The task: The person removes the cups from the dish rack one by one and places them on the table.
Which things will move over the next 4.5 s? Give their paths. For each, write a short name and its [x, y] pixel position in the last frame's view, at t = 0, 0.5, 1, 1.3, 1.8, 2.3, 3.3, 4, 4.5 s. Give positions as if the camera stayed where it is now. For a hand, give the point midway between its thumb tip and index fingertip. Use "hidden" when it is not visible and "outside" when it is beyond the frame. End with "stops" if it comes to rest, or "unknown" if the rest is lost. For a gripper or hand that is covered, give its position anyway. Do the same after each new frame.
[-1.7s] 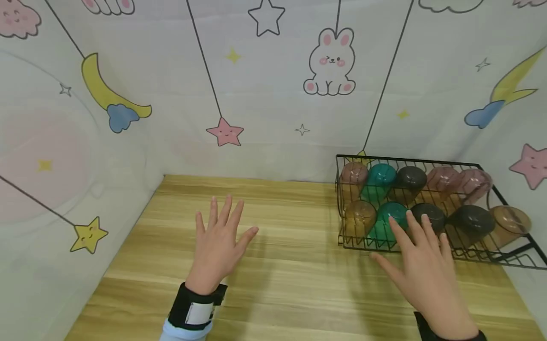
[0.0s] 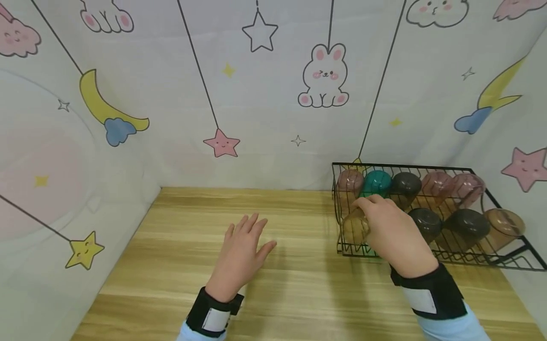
amber plastic cup: [356, 225] [355, 217] [329, 213] [325, 214] [320, 220] [316, 222] [238, 204] [205, 205] [205, 206]
left hand: [267, 230] [272, 224] [288, 217] [296, 214] [299, 212] [300, 210] [234, 197] [202, 198] [203, 200]
right hand: [358, 217] [353, 216] [330, 217] [326, 219] [319, 225] [315, 227] [326, 227] [326, 232] [328, 232]

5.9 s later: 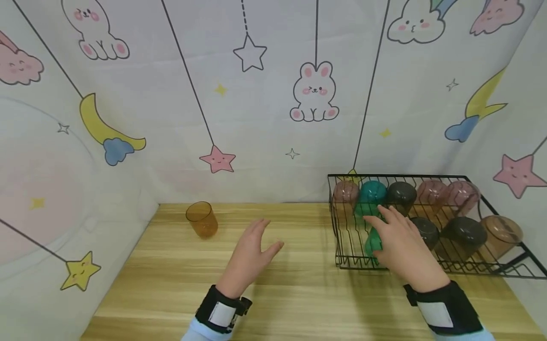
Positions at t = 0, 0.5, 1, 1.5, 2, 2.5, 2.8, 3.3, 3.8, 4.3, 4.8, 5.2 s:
green plastic cup: [376, 242] [376, 242] [377, 242] [375, 223] [334, 216] [319, 223] [315, 229] [314, 232] [313, 234] [314, 236] [292, 223] [252, 212]
left hand: [271, 229] [284, 235] [279, 234] [284, 233] [288, 223] [297, 223] [297, 223] [296, 222] [301, 224] [304, 227] [283, 215] [245, 204]
right hand: [361, 234] [367, 233] [373, 233] [370, 222] [335, 219] [321, 227] [319, 233] [316, 237] [313, 240] [313, 241] [317, 236] [323, 234]

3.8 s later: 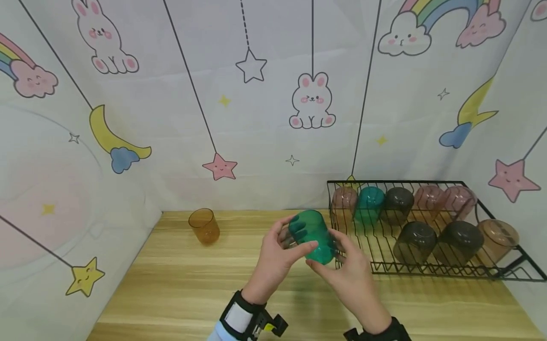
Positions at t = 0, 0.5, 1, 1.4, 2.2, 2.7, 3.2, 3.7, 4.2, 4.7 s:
green plastic cup: [312, 237] [313, 239] [292, 227] [253, 217] [234, 224] stops
dark gray plastic cup: [415, 242] [415, 242] [415, 242] [415, 242] [415, 242] [415, 242] [415, 242] [397, 243] [394, 243] [346, 221]
left hand: [300, 227] [303, 230] [283, 219] [247, 209] [230, 217] [227, 207] [272, 221] [271, 225] [270, 228] [273, 231]
right hand: [313, 243] [312, 245] [317, 239] [322, 237] [326, 237] [351, 230] [396, 240] [396, 236] [398, 233] [356, 223]

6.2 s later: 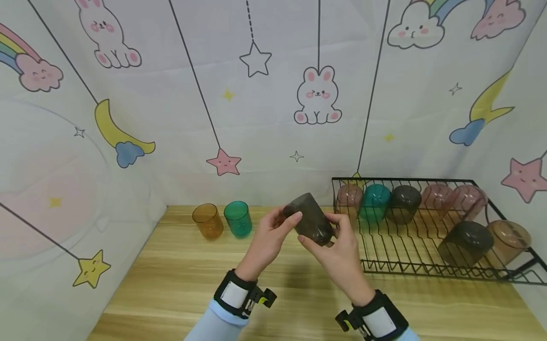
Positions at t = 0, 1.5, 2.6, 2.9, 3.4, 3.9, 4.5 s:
dark gray plastic cup: [309, 220] [287, 217] [265, 217] stops
dark gray plastic cup: [466, 244] [466, 244] [466, 244] [466, 244] [466, 244] [466, 244] [449, 243]
left hand: [294, 212] [281, 210] [261, 212] [260, 211] [256, 210] [262, 209] [281, 222]
right hand: [308, 225] [313, 225] [329, 220] [330, 221] [335, 226] [394, 222] [440, 234]

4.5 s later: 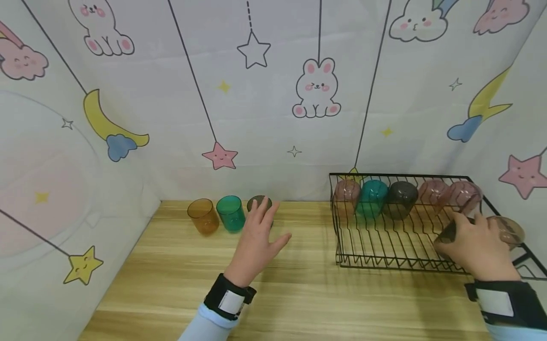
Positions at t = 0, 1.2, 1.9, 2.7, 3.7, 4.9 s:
dark gray plastic cup: [450, 239] [431, 224] [356, 208] [324, 206] [316, 214] [306, 219]
left hand: [279, 218] [290, 237] [286, 237] [274, 213] [294, 197] [300, 206]
right hand: [437, 229] [431, 225] [356, 210] [324, 210] [313, 221] [304, 228]

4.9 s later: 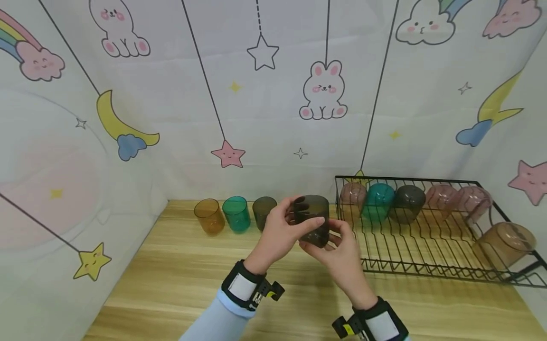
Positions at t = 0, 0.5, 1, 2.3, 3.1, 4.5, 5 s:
dark gray plastic cup: [312, 220] [252, 203] [182, 206] [197, 244] stops
left hand: [307, 207] [248, 193] [180, 197] [190, 230] [246, 219] [277, 241] [276, 241]
right hand: [309, 229] [322, 225] [337, 222] [339, 224] [432, 226] unknown

